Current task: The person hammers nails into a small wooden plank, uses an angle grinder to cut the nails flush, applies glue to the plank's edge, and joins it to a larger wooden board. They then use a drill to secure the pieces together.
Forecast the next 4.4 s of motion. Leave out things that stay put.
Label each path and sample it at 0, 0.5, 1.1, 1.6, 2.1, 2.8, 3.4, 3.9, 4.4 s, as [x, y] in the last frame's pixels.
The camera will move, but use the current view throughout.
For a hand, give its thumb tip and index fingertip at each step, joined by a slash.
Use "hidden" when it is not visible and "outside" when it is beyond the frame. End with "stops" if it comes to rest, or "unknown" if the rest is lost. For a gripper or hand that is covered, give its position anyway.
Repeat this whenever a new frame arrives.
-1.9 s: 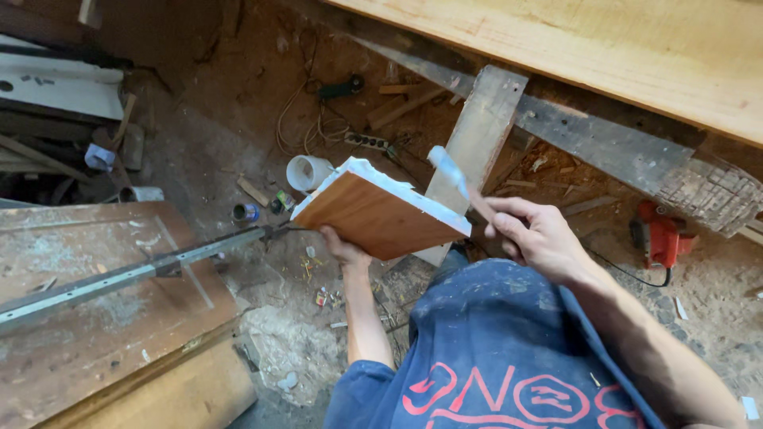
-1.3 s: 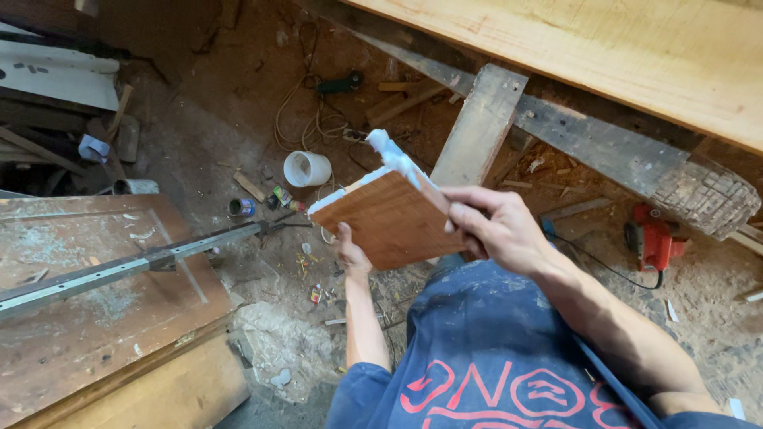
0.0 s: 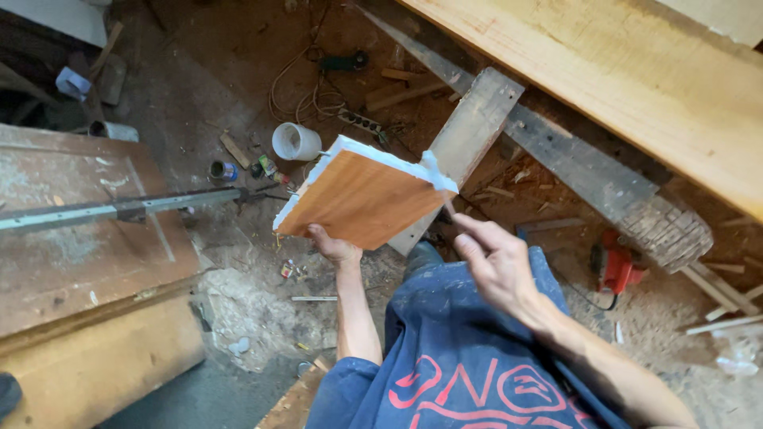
small reddish wooden plank: [361, 197] [373, 219] [317, 250] [251, 272] [232, 254] [191, 115] [195, 37] [194, 47] [268, 99]
wooden glue spreader stick: [444, 191] [425, 182] [370, 206] [347, 188] [334, 176] hidden hidden [283, 136] [283, 136]
hatchet with wooden handle: hidden hidden hidden hidden hidden outside outside outside [286, 195]
left hand: [310, 229]/[311, 201] [326, 246]/[318, 224] [270, 264]/[279, 248] [227, 303]/[245, 292] [217, 275]/[232, 272] [176, 133]/[194, 136] [173, 51]/[189, 57] [181, 64]/[204, 68] [232, 109]/[261, 111]
right hand: [459, 240]/[454, 217] [446, 240]/[433, 218] [309, 250]/[302, 242] [269, 239]/[267, 230] [275, 187]/[273, 189] [263, 29]/[271, 25] outside [197, 32]/[211, 8] [265, 202]/[293, 193]

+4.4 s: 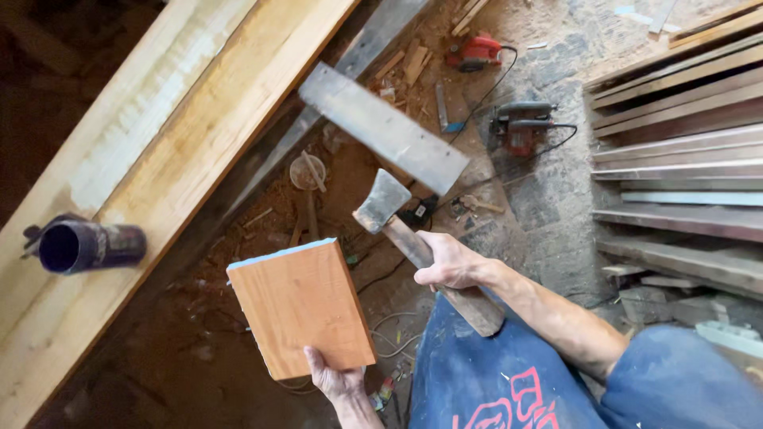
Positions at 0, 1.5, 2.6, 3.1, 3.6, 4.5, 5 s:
small reddish wooden plank: [302, 310] [335, 105] [367, 6] outside outside [414, 3] outside
hatchet with wooden handle: [410, 243] outside [371, 17] stops
left hand: [306, 351]/[313, 325] [351, 48]/[345, 60] outside outside outside outside outside
right hand: [417, 277]/[408, 253] outside outside outside outside outside outside

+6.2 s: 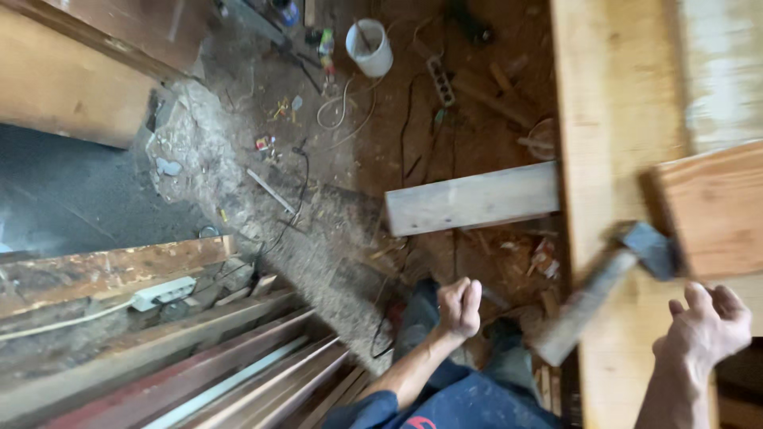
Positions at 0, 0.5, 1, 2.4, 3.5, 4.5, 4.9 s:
dark corded electric drill: [424, 199] [424, 199] [424, 199] [424, 199] [415, 212] outside outside
power strip with black sockets: [441, 81] [441, 81] [441, 81] [441, 81] [441, 81] [406, 112] [380, 135]
left hand: [474, 282]/[466, 302] [325, 231]/[326, 250] [257, 166]/[259, 181] [372, 260]/[378, 258] [405, 225]/[414, 221] [345, 272]/[344, 271] [347, 300]/[352, 304]
right hand: [693, 292]/[717, 295] [418, 190]/[413, 192] [320, 150]/[327, 164] [369, 277]/[367, 273] [394, 241]/[395, 240] [331, 414]/[361, 403] outside

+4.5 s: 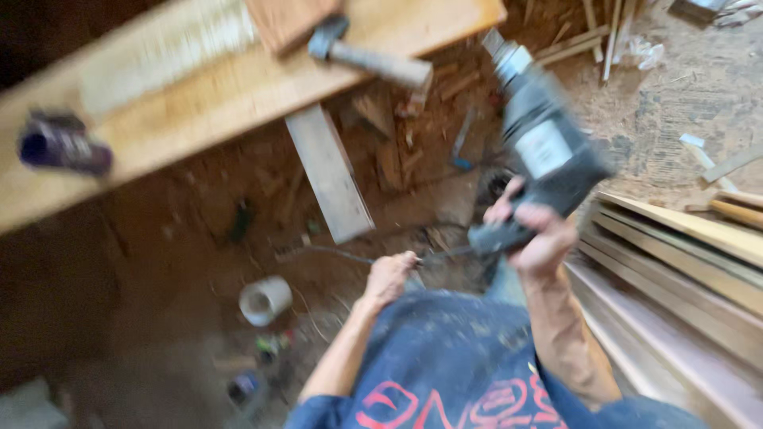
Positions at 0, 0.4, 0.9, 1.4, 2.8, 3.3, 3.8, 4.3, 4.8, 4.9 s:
dark corded electric drill: [546, 155] [628, 189] [745, 108] outside outside outside outside outside stops
power strip with black sockets: [298, 246] [309, 259] [354, 240] [368, 180] hidden hidden hidden hidden hidden hidden
left hand: [415, 254]/[422, 259] [423, 236]/[428, 231] [443, 189]/[453, 202] [580, 9]/[574, 52] [466, 9]/[472, 11] [472, 17]/[475, 37] outside/[482, 23] outside/[478, 13] stops
right hand: [528, 215]/[514, 190] [620, 144]/[600, 133] outside/[761, 106] outside outside outside outside outside outside outside

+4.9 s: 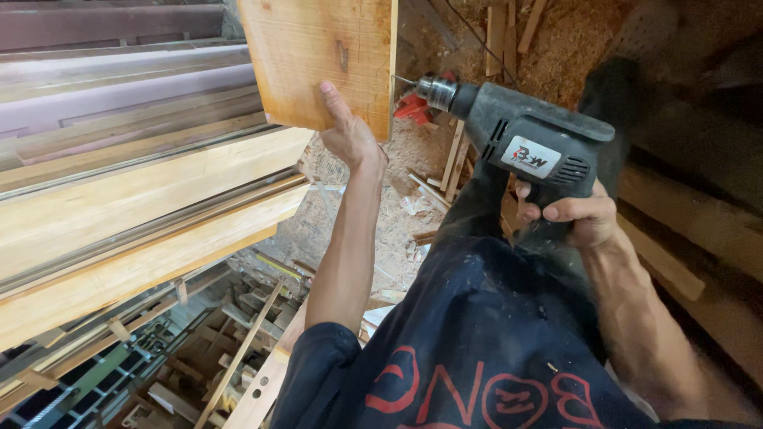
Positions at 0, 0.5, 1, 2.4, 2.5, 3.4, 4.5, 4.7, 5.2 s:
dark corded electric drill: [533, 155] [544, 121] [548, 114] [542, 108] [546, 106] [533, 119] [571, 121] [621, 92] [574, 43]
left hand: [329, 83]/[343, 91] [327, 83]/[335, 90] [330, 87]/[325, 104] outside outside outside outside outside outside
right hand: [555, 213]/[528, 168] [578, 183]/[551, 142] [585, 166]/[564, 133] [590, 173]/[553, 131] [594, 172]/[555, 129] [567, 182]/[531, 139] [607, 192]/[569, 145] [642, 175]/[604, 117] [607, 128]/[575, 68]

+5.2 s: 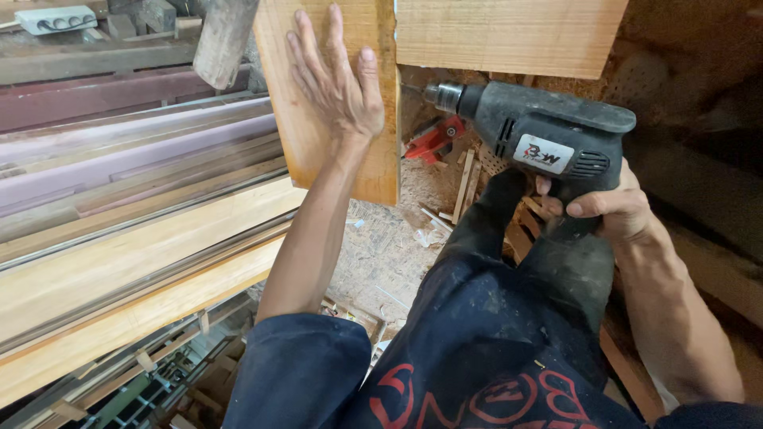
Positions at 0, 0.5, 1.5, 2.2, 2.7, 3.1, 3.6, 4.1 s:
dark corded electric drill: [546, 143] [547, 140] [545, 131] [536, 125] [533, 124] [524, 122] [532, 120] [541, 125]
right hand: [578, 212]/[549, 161] [580, 206]/[548, 158] [573, 183]/[544, 140] [566, 174]/[535, 135] [561, 180]/[529, 134] [554, 178]/[523, 131] [569, 187]/[528, 141] [572, 188]/[536, 146]

